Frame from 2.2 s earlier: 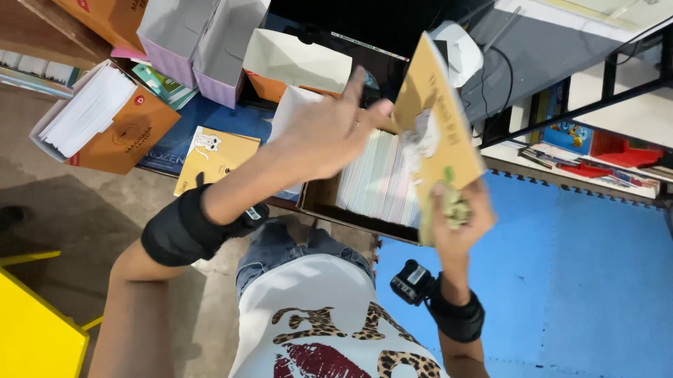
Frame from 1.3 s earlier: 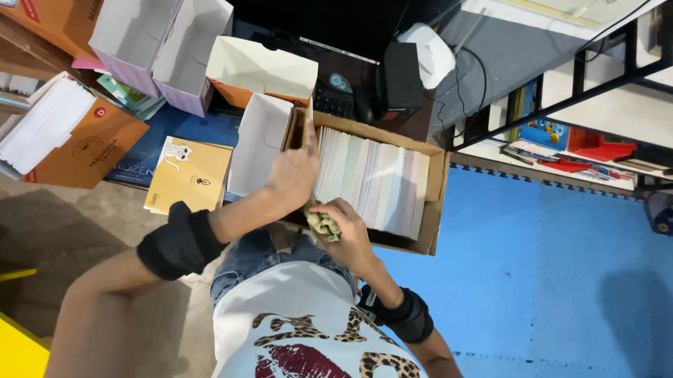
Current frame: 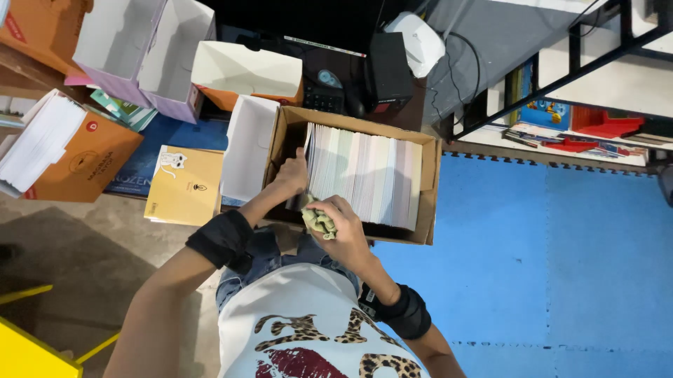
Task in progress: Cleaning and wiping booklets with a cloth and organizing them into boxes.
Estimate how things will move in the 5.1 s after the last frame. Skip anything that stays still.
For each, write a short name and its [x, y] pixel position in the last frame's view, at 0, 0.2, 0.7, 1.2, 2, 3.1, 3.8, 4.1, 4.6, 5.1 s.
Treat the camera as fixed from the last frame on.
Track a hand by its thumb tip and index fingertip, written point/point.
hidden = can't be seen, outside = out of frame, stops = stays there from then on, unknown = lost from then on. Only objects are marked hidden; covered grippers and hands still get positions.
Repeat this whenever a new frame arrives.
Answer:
crumpled green cloth: [319, 220] [320, 222] [331, 216] [346, 218] [242, 211] [167, 205] [191, 178] [174, 182] [222, 180] [125, 201]
yellow cat booklet: [186, 185] [186, 185] [186, 185] [205, 192] [180, 191] [95, 181] [124, 188] [79, 176] [108, 183] [142, 163]
left hand: [298, 176]/[295, 148] [299, 177]/[297, 151] [324, 177]/[308, 152] [205, 183]/[184, 167] [177, 200]/[184, 172] [110, 194]/[131, 170] [139, 207]/[158, 181] [153, 227]/[153, 188] [132, 187]/[152, 163] [140, 188]/[156, 165]
right hand: [309, 227]/[310, 205] [309, 228]/[312, 206] [322, 222]/[323, 202] [343, 214]/[348, 198] [240, 211]/[254, 188] [165, 226]/[150, 202] [182, 176]/[196, 159] [159, 179]/[170, 155] [197, 177]/[215, 155] [122, 221]/[98, 193]

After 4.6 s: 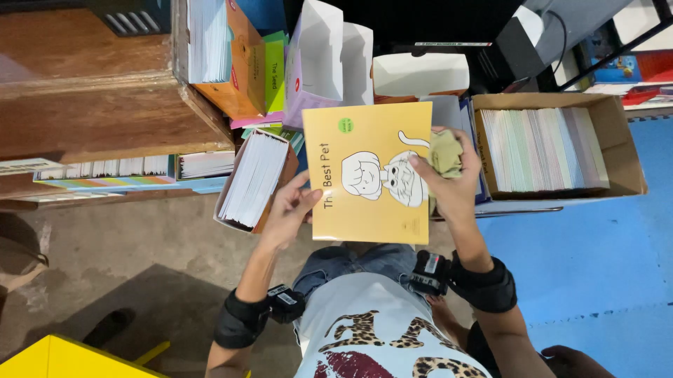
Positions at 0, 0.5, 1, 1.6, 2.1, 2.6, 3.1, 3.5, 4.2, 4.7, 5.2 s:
crumpled green cloth: [445, 153] [354, 196] [362, 199] [426, 181] [600, 119] [551, 155] [487, 166] [477, 170] [475, 177] [477, 177] [490, 170]
yellow cat booklet: [370, 172] [376, 153] [405, 163] [501, 143] [604, 98] [567, 86] [512, 118] [470, 116] [436, 142] [437, 143] hidden
left hand: [321, 194]/[323, 170] [331, 192]/[336, 168] [343, 198]/[353, 174] [403, 175]/[425, 151] [467, 102]/[502, 94] [499, 67]/[457, 80] [460, 106]/[446, 71] [424, 148]/[418, 115] [424, 166]/[410, 134] [421, 167]/[409, 129] [433, 143]/[428, 106]
right hand: [413, 159]/[432, 133] [345, 220]/[337, 192] [362, 214]/[360, 193] [412, 193]/[427, 171] [564, 127]/[624, 96] [528, 151]/[547, 131] [471, 171]/[474, 146] [468, 181]/[465, 158] [466, 185]/[466, 165] [467, 187]/[467, 164] [479, 181]/[480, 160]

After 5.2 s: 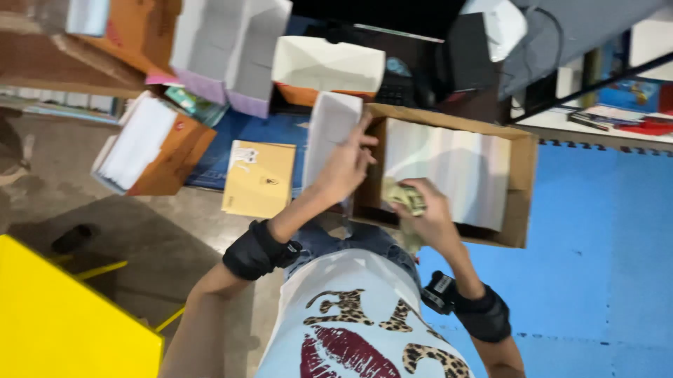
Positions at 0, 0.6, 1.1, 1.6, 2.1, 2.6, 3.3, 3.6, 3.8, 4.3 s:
crumpled green cloth: [405, 200] [360, 201] [328, 213] [229, 193] [193, 192] [193, 185] [290, 214] [314, 205] [299, 186] [288, 195]
yellow cat booklet: [259, 180] [273, 183] [264, 173] [235, 170] [222, 146] [234, 164] [229, 170] [239, 177] [267, 196] [261, 210]
left hand: [363, 155]/[365, 114] [252, 199]/[228, 180] [237, 183]/[239, 159] [191, 186]/[191, 156] [181, 182]/[188, 148] [197, 189]/[208, 157] [203, 199]/[182, 169] [200, 186]/[218, 157] [228, 213]/[249, 184] [214, 222]/[236, 195]
right hand: [390, 209]/[399, 186] [356, 198]/[372, 186] [328, 210]/[344, 201] [211, 210]/[208, 188] [189, 206]/[176, 190] [187, 202]/[187, 182] [271, 188]/[312, 156] [284, 196]/[313, 163] [288, 183]/[297, 173] [274, 200]/[279, 182]

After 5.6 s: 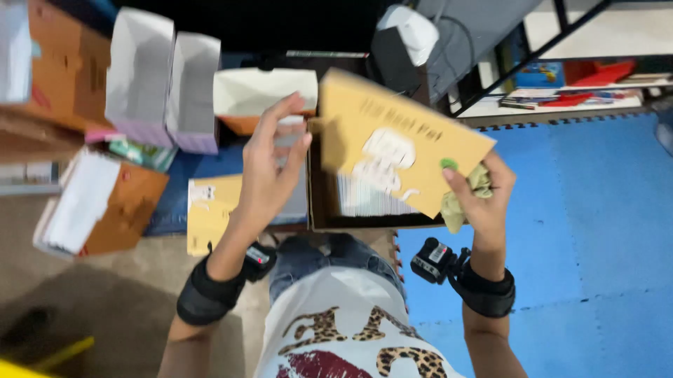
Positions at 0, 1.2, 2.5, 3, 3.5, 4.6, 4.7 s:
crumpled green cloth: [466, 193] [363, 199] [382, 197] [387, 192] [331, 204] [180, 188] [194, 210]
yellow cat booklet: [397, 147] [338, 152] [355, 162] hidden hidden hidden hidden
yellow cat booklet: [213, 213] [213, 213] [213, 213] [213, 213] [248, 204] [148, 180] [95, 183]
left hand: [308, 135]/[300, 98] [345, 163]/[330, 142] [366, 181]/[344, 154] [252, 193]/[245, 174] [246, 224]/[222, 207] [177, 200]/[183, 171] [151, 195]/[154, 162]
right hand: [441, 172]/[451, 154] [350, 212]/[352, 181] [369, 204]/[374, 178] [380, 190]/[391, 171] [324, 206]/[335, 181] [186, 223]/[159, 196] [191, 243]/[159, 223]

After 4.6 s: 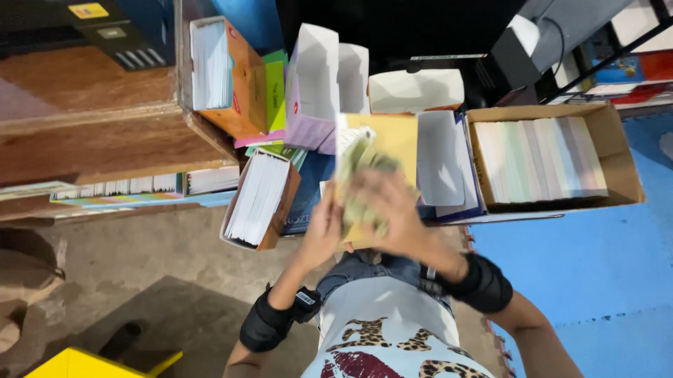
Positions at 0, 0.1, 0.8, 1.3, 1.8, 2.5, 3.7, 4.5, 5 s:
crumpled green cloth: [365, 184] [371, 205] [423, 181] [469, 185] [485, 164] [424, 194] [552, 176] [484, 208] [476, 200]
yellow cat booklet: [379, 168] [370, 165] [408, 170] [423, 173] [448, 192] [463, 169] [620, 97] [549, 113] [461, 137]
left hand: [340, 202]/[338, 175] [332, 194]/[329, 164] [372, 203]/[375, 175] [376, 199]/[362, 158] [381, 228]/[389, 193] [380, 226]/[386, 192] [504, 112]/[447, 96] [499, 144]/[469, 113] [428, 166]/[413, 143]
right hand: [364, 219]/[353, 191] [363, 240]/[346, 218] [414, 191]/[426, 164] [447, 176]/[460, 151] [461, 170]/[482, 144] [405, 210]/[421, 182] [539, 178]/[550, 162] [474, 216]/[475, 191] [474, 208]/[472, 185]

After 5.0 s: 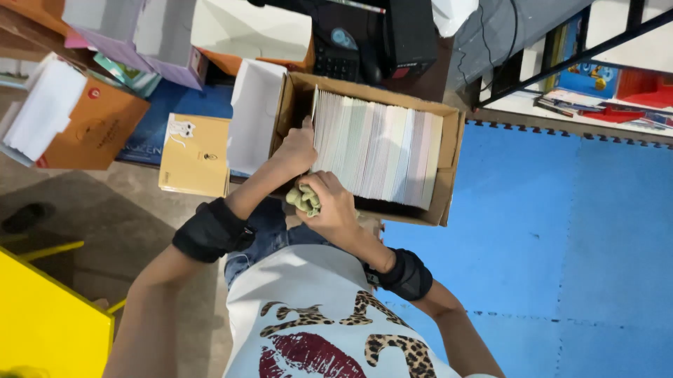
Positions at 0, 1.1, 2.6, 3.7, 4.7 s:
crumpled green cloth: [304, 200] [310, 204] [318, 207] [402, 203] [264, 195]
yellow cat booklet: [196, 154] [196, 154] [196, 154] [196, 154] [255, 175]
left hand: [309, 146]/[304, 115] [334, 150]/[305, 132] [350, 146]/[316, 121] [321, 156]/[327, 135] [231, 193]/[234, 184]
right hand: [301, 207]/[304, 183] [302, 209]/[305, 187] [307, 215]/[310, 192] [396, 198]/[410, 189] [262, 193]/[279, 170]

